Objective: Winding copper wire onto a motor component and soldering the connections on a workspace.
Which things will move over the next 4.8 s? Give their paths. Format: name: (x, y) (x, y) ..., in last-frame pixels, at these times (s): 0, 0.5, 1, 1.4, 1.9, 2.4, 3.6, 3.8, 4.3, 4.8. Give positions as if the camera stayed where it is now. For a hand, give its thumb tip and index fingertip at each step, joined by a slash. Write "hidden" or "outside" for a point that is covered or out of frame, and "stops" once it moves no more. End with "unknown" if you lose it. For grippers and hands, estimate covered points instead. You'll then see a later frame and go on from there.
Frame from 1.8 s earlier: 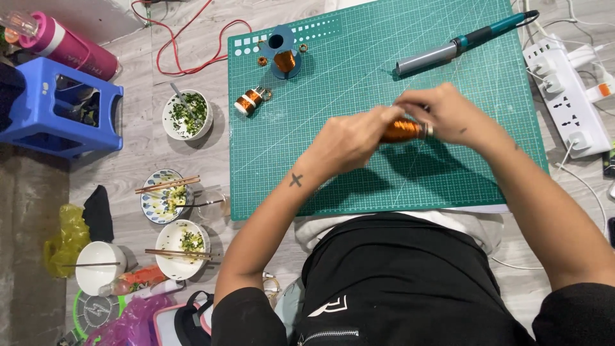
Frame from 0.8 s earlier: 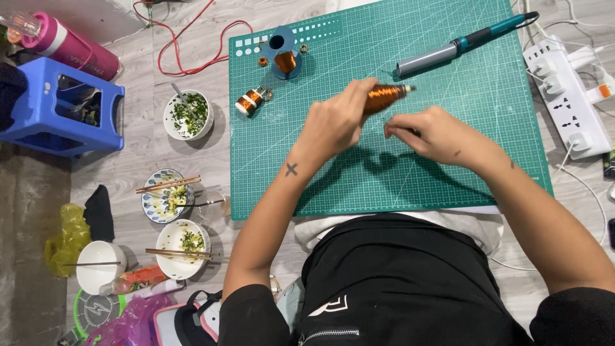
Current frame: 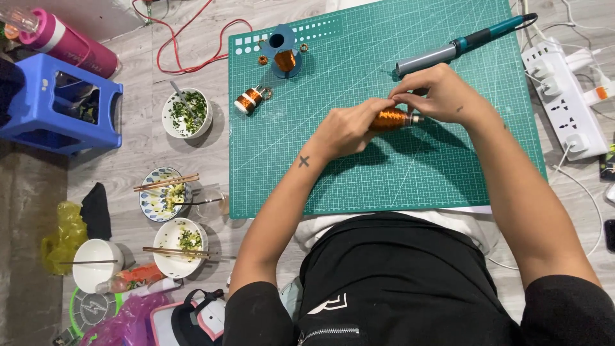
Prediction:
tapered copper wire coil on a spindle: (387, 119) (360, 87) (366, 95) (372, 102) (382, 111) (393, 119) (335, 74) (327, 71) (330, 73) (366, 95)
left hand: (374, 127)/(388, 104) (371, 101)/(359, 74) (369, 110)/(362, 84) (371, 118)/(373, 87) (381, 126)/(384, 93) (391, 131)/(392, 106) (343, 78)/(343, 68) (333, 74)/(335, 65) (342, 79)/(333, 60) (380, 107)/(370, 80)
right hand: (396, 100)/(391, 99) (383, 105)/(380, 104) (381, 106)/(384, 105) (381, 103)/(386, 102) (389, 94)/(390, 92) (391, 91)/(392, 92) (400, 76)/(394, 51) (411, 66)/(401, 59) (404, 68)/(404, 68) (388, 83)/(392, 84)

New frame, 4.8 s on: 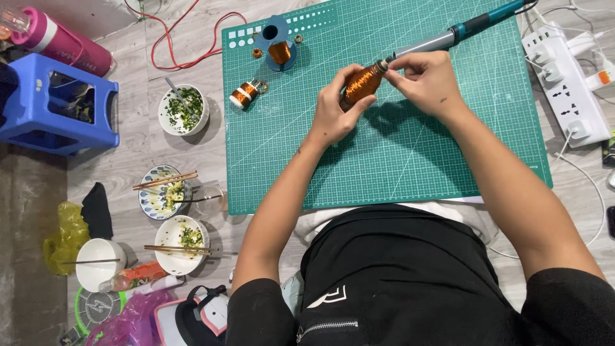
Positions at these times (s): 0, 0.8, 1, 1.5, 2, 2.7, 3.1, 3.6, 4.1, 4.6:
tapered copper wire coil on a spindle: (361, 86) (247, 51) (253, 48) (283, 58) (333, 74) (343, 76) (341, 76) (340, 74) (343, 77) (348, 80)
left hand: (375, 98)/(365, 70) (254, 59)/(258, 47) (259, 56)/(262, 44) (289, 68)/(291, 46) (344, 87)/(336, 59) (353, 84)/(350, 62) (351, 83)/(347, 64) (353, 81)/(343, 65) (359, 84)/(347, 66) (363, 86)/(350, 68)
right hand: (384, 72)/(388, 73) (539, 20)/(541, 24) (555, 35)/(561, 41) (532, 111)/(532, 115) (503, 111)/(536, 46) (373, 92)/(368, 85) (372, 104)/(362, 87) (377, 106)/(362, 83) (372, 95)/(368, 92) (368, 90)/(365, 90)

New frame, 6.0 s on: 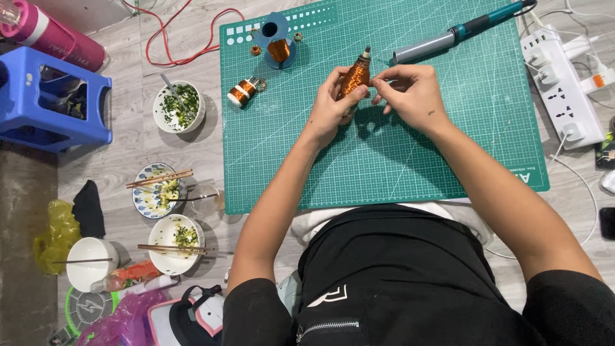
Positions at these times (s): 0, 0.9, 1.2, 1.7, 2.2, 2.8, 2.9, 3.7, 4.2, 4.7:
tapered copper wire coil on a spindle: (354, 79) (345, 83) (344, 83) (337, 84) (345, 87) (341, 88) (339, 86) (315, 75) (332, 84) (346, 91)
left hand: (368, 86)/(362, 70) (365, 90)/(361, 77) (366, 91)/(361, 79) (359, 89)/(354, 78) (369, 94)/(362, 83) (365, 92)/(359, 82) (362, 90)/(355, 79) (339, 75)/(333, 68) (355, 88)/(351, 75) (368, 95)/(360, 86)
right hand: (375, 85)/(372, 82) (372, 84)/(368, 88) (370, 85)/(366, 89) (379, 84)/(382, 88) (371, 92)/(373, 92) (368, 103)/(368, 105) (368, 101)/(370, 103) (379, 87)/(381, 87) (376, 93)/(375, 80) (366, 101)/(367, 100)

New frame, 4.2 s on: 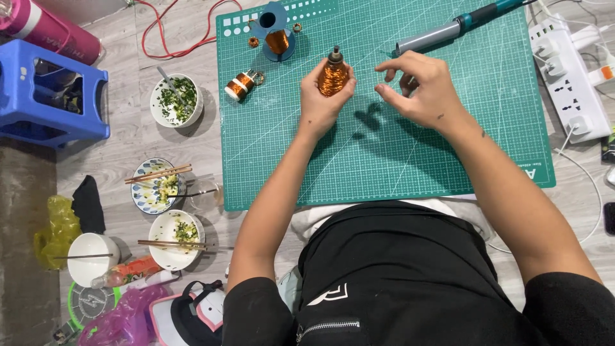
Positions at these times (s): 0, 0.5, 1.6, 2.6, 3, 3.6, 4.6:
tapered copper wire coil on a spindle: (332, 77) (346, 84) (355, 93) (355, 90) (348, 83) (350, 80) (339, 76)
left hand: (356, 81)/(351, 68) (370, 88)/(362, 79) (377, 98)/(371, 84) (374, 100)/(370, 84) (366, 90)/(362, 80) (371, 98)/(366, 85) (357, 95)/(354, 81)
right hand: (377, 86)/(377, 72) (367, 94)/(368, 94) (374, 98)/(374, 91) (376, 94)/(376, 100) (373, 98)/(377, 87) (372, 95)/(369, 93) (368, 96)/(363, 96)

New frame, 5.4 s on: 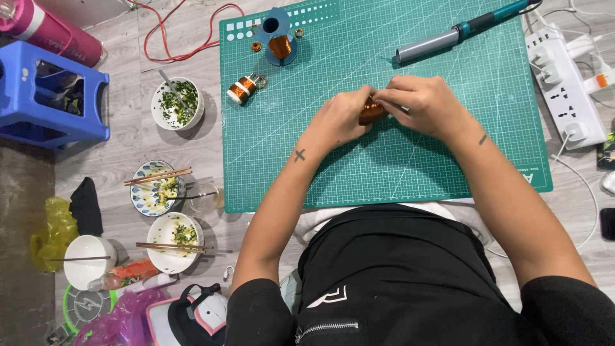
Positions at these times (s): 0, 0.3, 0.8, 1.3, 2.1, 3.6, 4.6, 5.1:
tapered copper wire coil on a spindle: (369, 111) (378, 119) (377, 117) (364, 104) (351, 82) (344, 83) (351, 91) (355, 93)
left hand: (367, 127)/(373, 98) (369, 134)/(379, 100) (399, 135)/(387, 97) (383, 114)/(368, 89) (377, 91)/(368, 80) (368, 89)/(362, 76) (372, 95)/(370, 81) (374, 95)/(371, 85)
right hand: (382, 97)/(381, 100) (384, 101)/(378, 104) (386, 96)/(380, 93) (378, 84)/(376, 85) (378, 81)/(374, 87) (382, 91)/(385, 96) (383, 85)/(381, 87) (382, 93)/(377, 91)

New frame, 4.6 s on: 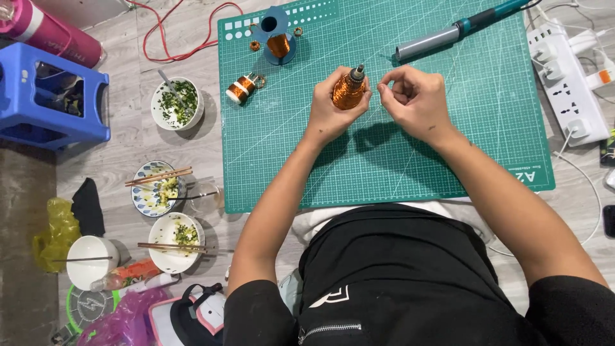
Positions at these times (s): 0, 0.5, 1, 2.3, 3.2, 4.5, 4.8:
tapered copper wire coil on a spindle: (349, 90) (353, 93) (343, 87) (344, 88) (339, 81) (336, 78) (355, 97)
left hand: (371, 95)/(368, 81) (372, 95)/(370, 85) (367, 88)/(363, 77) (368, 95)/(365, 85) (366, 91)/(358, 84) (360, 92)/(352, 82) (368, 114)/(366, 99)
right hand: (381, 84)/(380, 86) (381, 92)/(376, 90) (380, 99)/(377, 96) (371, 100)/(375, 82) (371, 103)/(370, 73) (372, 112)/(360, 80) (375, 93)/(378, 63)

